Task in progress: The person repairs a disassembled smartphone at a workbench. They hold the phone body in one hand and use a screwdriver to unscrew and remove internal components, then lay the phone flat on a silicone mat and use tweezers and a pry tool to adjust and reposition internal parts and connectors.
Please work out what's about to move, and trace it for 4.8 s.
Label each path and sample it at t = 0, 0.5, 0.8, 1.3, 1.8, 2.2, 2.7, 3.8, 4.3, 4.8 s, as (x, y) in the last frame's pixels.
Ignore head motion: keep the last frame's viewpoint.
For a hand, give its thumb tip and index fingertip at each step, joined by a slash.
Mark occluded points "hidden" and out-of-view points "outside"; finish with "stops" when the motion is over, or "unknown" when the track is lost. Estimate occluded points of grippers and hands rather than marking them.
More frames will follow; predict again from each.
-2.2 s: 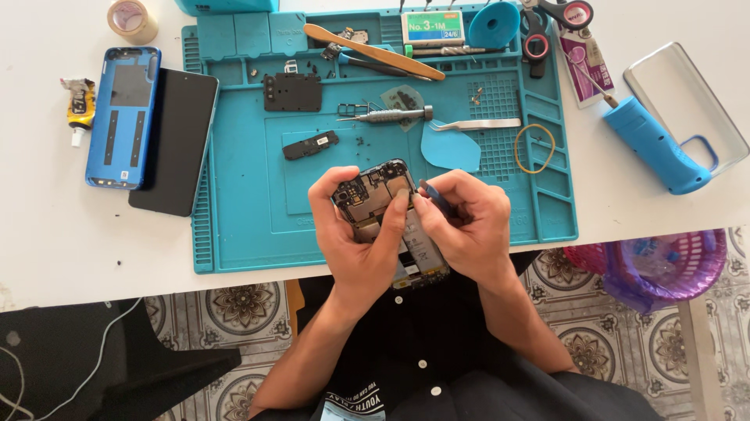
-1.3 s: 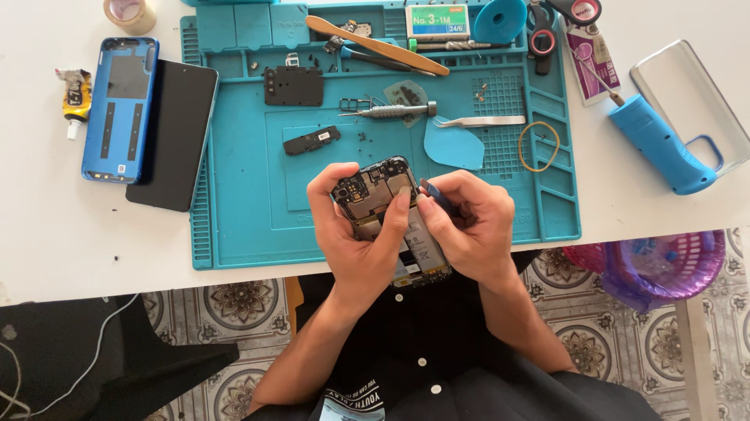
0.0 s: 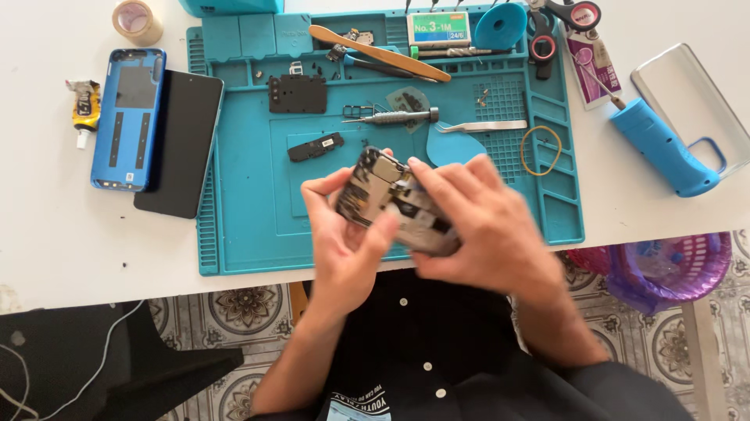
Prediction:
opened smartphone body: (401, 205) (431, 227) (434, 224) (443, 222) (428, 225) (418, 227) stops
curved metal tweezers: (483, 125) (483, 125) (483, 125) (483, 125) (529, 146) (532, 149) (481, 183) (443, 201) stops
left hand: (398, 217)/(352, 176) (391, 265)/(378, 194) (396, 261)/(379, 188) (409, 266)/(382, 187) (399, 268)/(372, 193) (389, 269)/(364, 195) (395, 262)/(373, 195) (393, 259)/(373, 198) (395, 258)/(375, 197) (401, 262)/(384, 193)
right hand: (418, 250)/(413, 157) (445, 263)/(406, 187) (462, 246)/(460, 183) (520, 138)/(517, 102) (537, 142)/(546, 140) (513, 149)/(537, 115) (462, 186)/(465, 175) (423, 197)/(423, 196) stops

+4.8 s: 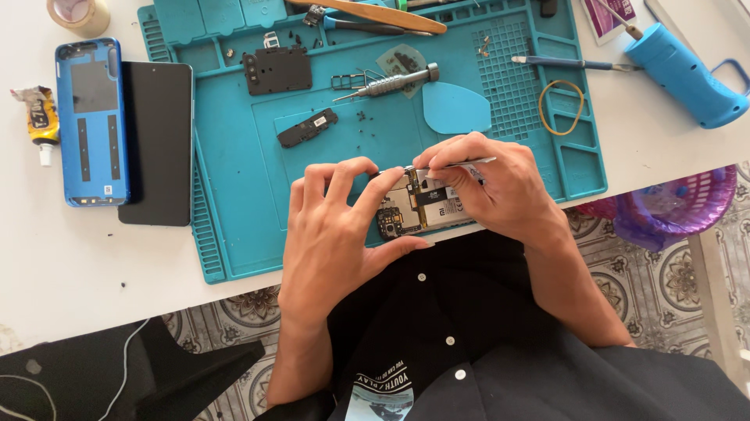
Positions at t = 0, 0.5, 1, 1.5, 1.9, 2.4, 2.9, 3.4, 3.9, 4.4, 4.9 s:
curved metal tweezers: (456, 165) (455, 164) (457, 161) (458, 161) (454, 163) (454, 162) (453, 162) (453, 164) (454, 164) (446, 175) (455, 191)
right hand: (437, 167)/(437, 162) (437, 166)/(435, 161) (434, 164)/(438, 158) (435, 166)/(439, 158) (433, 167)/(438, 159) (432, 166)/(436, 159) (432, 168)/(436, 160) (431, 168)/(433, 160) (432, 168)/(435, 160) (429, 176)/(427, 171) (442, 191)/(436, 184)

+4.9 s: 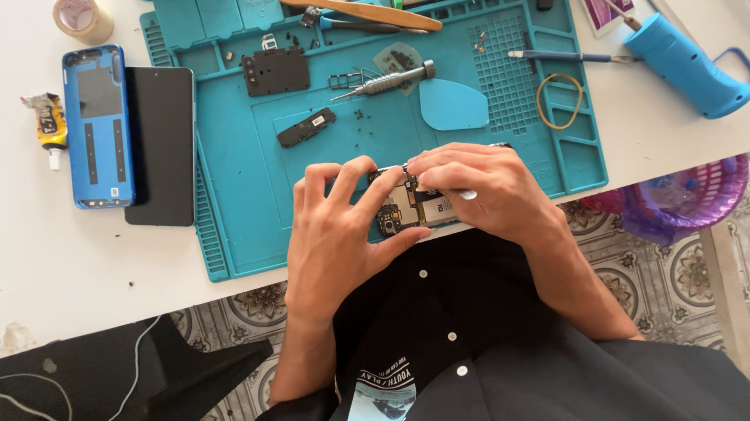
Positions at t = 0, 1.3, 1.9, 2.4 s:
curved metal tweezers: (451, 187) (453, 171) (451, 182) (445, 158)
right hand: (438, 187)/(431, 181) (439, 166)/(426, 168) (444, 174)/(429, 177) (428, 161)/(434, 155)

